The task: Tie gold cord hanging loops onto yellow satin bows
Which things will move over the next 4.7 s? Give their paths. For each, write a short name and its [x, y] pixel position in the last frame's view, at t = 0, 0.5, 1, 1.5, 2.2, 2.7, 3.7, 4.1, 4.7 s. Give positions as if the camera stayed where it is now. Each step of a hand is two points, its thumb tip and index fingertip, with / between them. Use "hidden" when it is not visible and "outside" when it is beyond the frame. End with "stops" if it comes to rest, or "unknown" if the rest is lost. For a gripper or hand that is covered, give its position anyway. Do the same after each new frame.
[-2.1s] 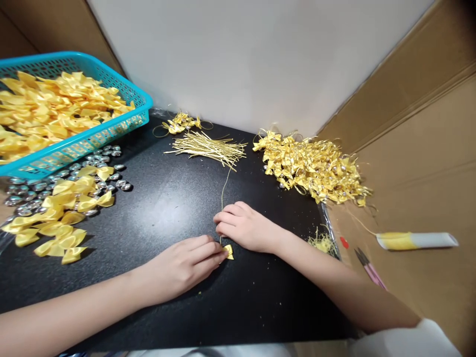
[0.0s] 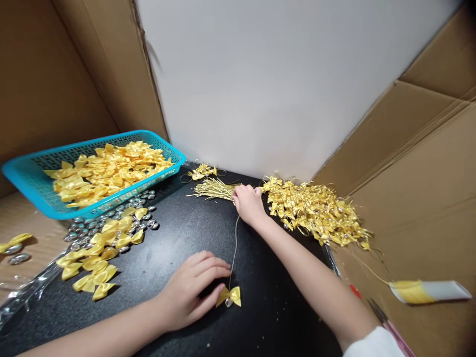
short gold cord: hidden [221, 219] [237, 249] [231, 271] [235, 281] [241, 276] [241, 287] [241, 286] [245, 288]
left hand: [218, 280]/[232, 273] [215, 223]/[206, 230] [237, 237]/[226, 264] [238, 249]/[237, 253] [247, 263]/[239, 261] [246, 268]/[246, 263] [248, 268]/[255, 274] [244, 266]/[250, 269] [244, 271]/[253, 268]
right hand: [233, 197]/[233, 198] [235, 219]/[233, 220] [248, 258]/[244, 262] [240, 272]/[243, 268] [243, 269]/[248, 271] [251, 264]/[247, 269] [249, 267]/[247, 261] [244, 270]/[245, 257] [254, 268]/[248, 273]

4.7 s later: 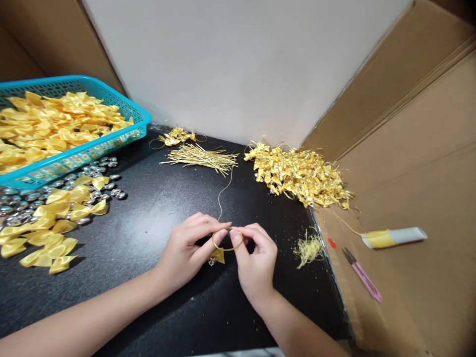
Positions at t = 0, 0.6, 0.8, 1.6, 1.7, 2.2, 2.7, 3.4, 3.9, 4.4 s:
yellow satin bow with silver bell: [216, 257] [216, 257] [216, 257] [216, 257] [216, 257] [216, 257] [216, 257] [212, 257] [216, 248] [222, 236]
short gold cord: [225, 249] [225, 248] [226, 246] [226, 250] [227, 250] [226, 249] [228, 245] [218, 241] [215, 254] [219, 252]
left hand: [224, 234]/[234, 231] [226, 234]/[234, 233] [226, 233]/[236, 234] [227, 237]/[234, 239] [228, 237]/[232, 239] [226, 233]/[225, 241] [225, 232]/[227, 238] [215, 248]/[214, 242] [212, 252]/[208, 255] [224, 241]/[218, 236]
right hand: [235, 231]/[228, 235] [236, 231]/[232, 240] [236, 231]/[232, 240] [232, 235]/[233, 247] [232, 234]/[234, 248] [234, 235]/[235, 246] [237, 234]/[236, 246] [235, 234]/[236, 247] [223, 248]/[225, 256] [228, 239]/[227, 250]

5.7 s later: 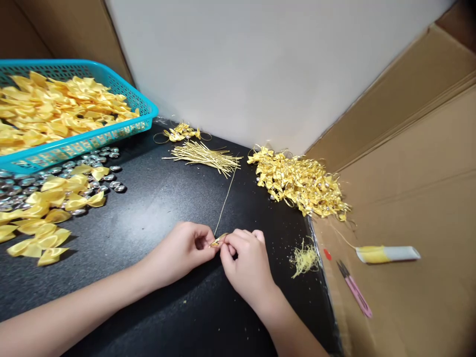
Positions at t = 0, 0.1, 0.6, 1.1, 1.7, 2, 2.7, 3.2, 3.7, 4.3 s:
yellow satin bow with silver bell: [217, 243] [217, 242] [223, 214] [247, 103] [251, 97] [256, 99] [237, 123] [230, 116] [228, 105] [219, 80]
short gold cord: [219, 239] [219, 237] [227, 206] [246, 86] [244, 85] [242, 92] [230, 123] hidden hidden hidden
long thin yellow thread: [225, 203] [225, 202] [233, 179] [239, 129] [245, 121] [244, 122] [235, 136] [259, 118] [276, 103] [309, 90]
left hand: [219, 248]/[210, 259] [219, 247]/[210, 258] [224, 222]/[212, 226] [254, 112]/[238, 116] [253, 108]/[238, 117] [254, 107]/[235, 118] [236, 126]/[230, 131] [231, 121]/[223, 125] [227, 110]/[220, 116] [220, 87]/[211, 95]
right hand: [226, 244]/[220, 253] [227, 245]/[221, 253] [230, 217]/[228, 225] [254, 103]/[250, 112] [254, 106]/[255, 116] [263, 93]/[259, 106] [255, 113]/[260, 132] [316, 76]/[296, 87] [383, 75]/[369, 74] outside

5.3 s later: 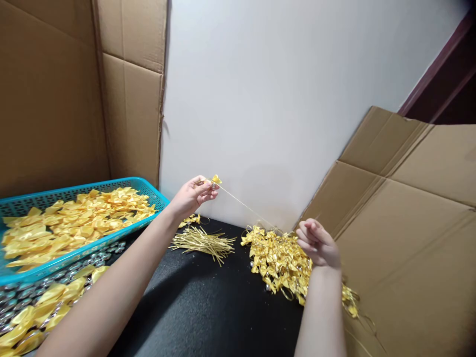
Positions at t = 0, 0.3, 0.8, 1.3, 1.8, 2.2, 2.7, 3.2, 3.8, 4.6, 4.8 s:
yellow satin bow with silver bell: [214, 180] [223, 189] [284, 281] [279, 252] [255, 213] [252, 212] stops
short gold cord: [204, 182] [213, 187] [266, 267] [269, 258] [236, 207] [232, 205] [233, 206] [234, 207] [237, 209] [231, 206] [232, 206]
long thin yellow thread: [253, 211] [248, 212] [254, 216] [262, 220] [271, 225] [249, 234] [248, 239] [246, 243] [244, 237] [244, 241] [245, 241]
left hand: [214, 184]/[207, 187] [224, 193]/[216, 193] [283, 281]/[277, 275] [278, 255]/[272, 253] [252, 217]/[248, 217] [250, 214]/[244, 215] [250, 215]/[246, 216] [252, 218]/[245, 221] [254, 217]/[240, 222] [251, 219]/[241, 210] [250, 219]/[243, 211]
right hand: [311, 226]/[305, 229] [269, 227]/[265, 229] [249, 220]/[248, 218] unknown

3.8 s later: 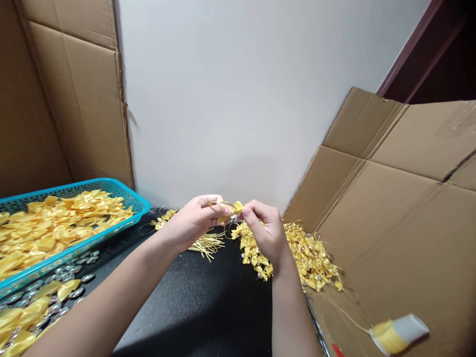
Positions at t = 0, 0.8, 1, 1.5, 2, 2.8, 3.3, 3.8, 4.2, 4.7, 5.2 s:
left hand: [236, 211]/[222, 217] [233, 213]/[223, 204] [232, 213]/[225, 205] [233, 211]/[224, 205] [234, 212]/[225, 205] [234, 213]/[226, 206] [233, 212]/[227, 205] [234, 212]/[226, 206] [233, 213]/[228, 207] [235, 219]/[236, 213] [233, 216]/[225, 215]

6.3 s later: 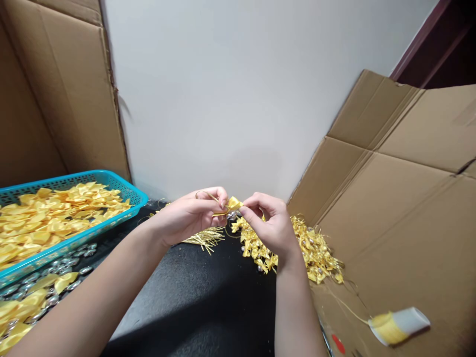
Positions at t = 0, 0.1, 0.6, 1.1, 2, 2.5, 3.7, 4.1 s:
yellow satin bow with silver bell: [233, 206] [233, 206] [232, 207] [232, 207] [233, 203] [233, 198] [229, 192] [228, 192]
short gold cord: [206, 194] [206, 195] [207, 194] [206, 193] [207, 191] [210, 189] [219, 198] [220, 196]
long thin yellow thread: [227, 231] [227, 231] [227, 232] [228, 234] [226, 234] [224, 233] [222, 215] [222, 216]
left hand: [233, 207]/[223, 208] [232, 208]/[223, 208] [234, 208]/[225, 207] [235, 207]/[225, 209] [233, 205]/[230, 194] [231, 199]/[220, 191] [230, 195]/[211, 187] [230, 196]/[211, 188]
right hand: [239, 208]/[240, 217] [239, 209]/[240, 218] [239, 209]/[240, 218] [241, 210]/[239, 220] [237, 206]/[237, 216] [235, 201]/[236, 209] [232, 196]/[230, 194] [231, 198]/[227, 197]

